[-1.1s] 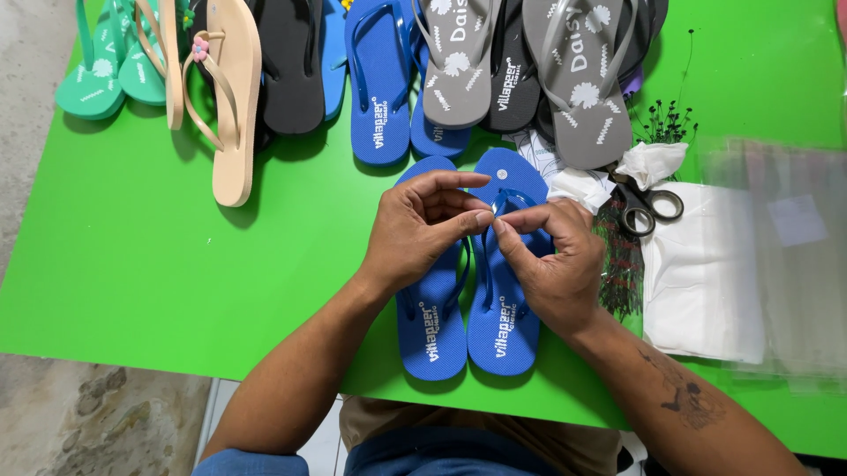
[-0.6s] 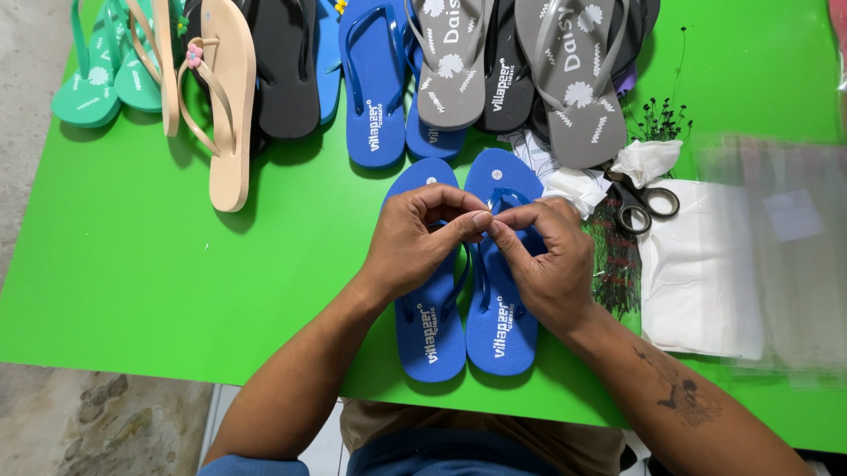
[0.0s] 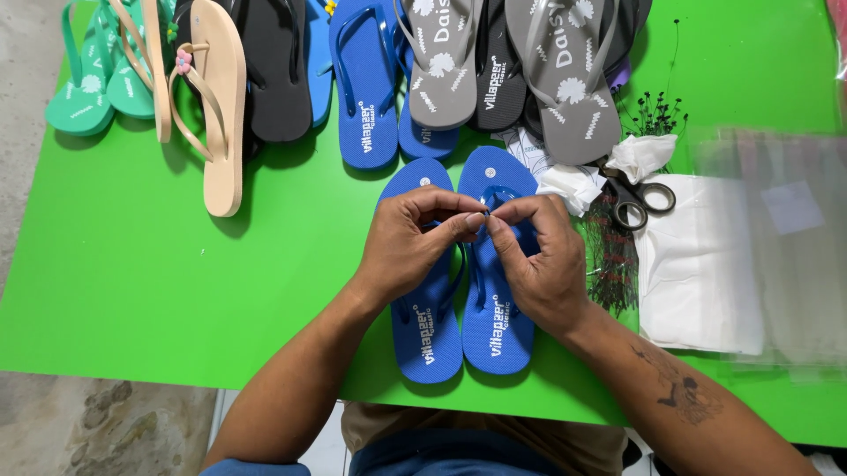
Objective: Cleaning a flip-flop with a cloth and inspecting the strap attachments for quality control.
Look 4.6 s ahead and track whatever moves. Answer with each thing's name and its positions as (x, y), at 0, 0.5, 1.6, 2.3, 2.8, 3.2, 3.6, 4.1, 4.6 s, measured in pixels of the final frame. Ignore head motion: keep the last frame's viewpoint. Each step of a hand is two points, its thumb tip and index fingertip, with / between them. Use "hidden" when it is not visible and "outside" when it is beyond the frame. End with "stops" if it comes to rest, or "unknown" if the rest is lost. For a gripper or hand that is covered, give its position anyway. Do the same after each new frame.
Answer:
left hand: (481, 217)/(480, 203) (476, 212)/(477, 200) (477, 208)/(480, 203) (472, 207)/(478, 208) (472, 209)/(477, 211) (475, 210)/(479, 209) (476, 211)/(477, 209) (477, 217)/(475, 215) (463, 204)/(445, 173)
right hand: (496, 216)/(498, 214) (492, 220)/(494, 218) (488, 221)/(491, 217) (486, 219)/(489, 215) (484, 221)/(486, 221) (485, 218)/(488, 218) (485, 219)/(489, 218) (479, 223)/(479, 223) (492, 215)/(518, 187)

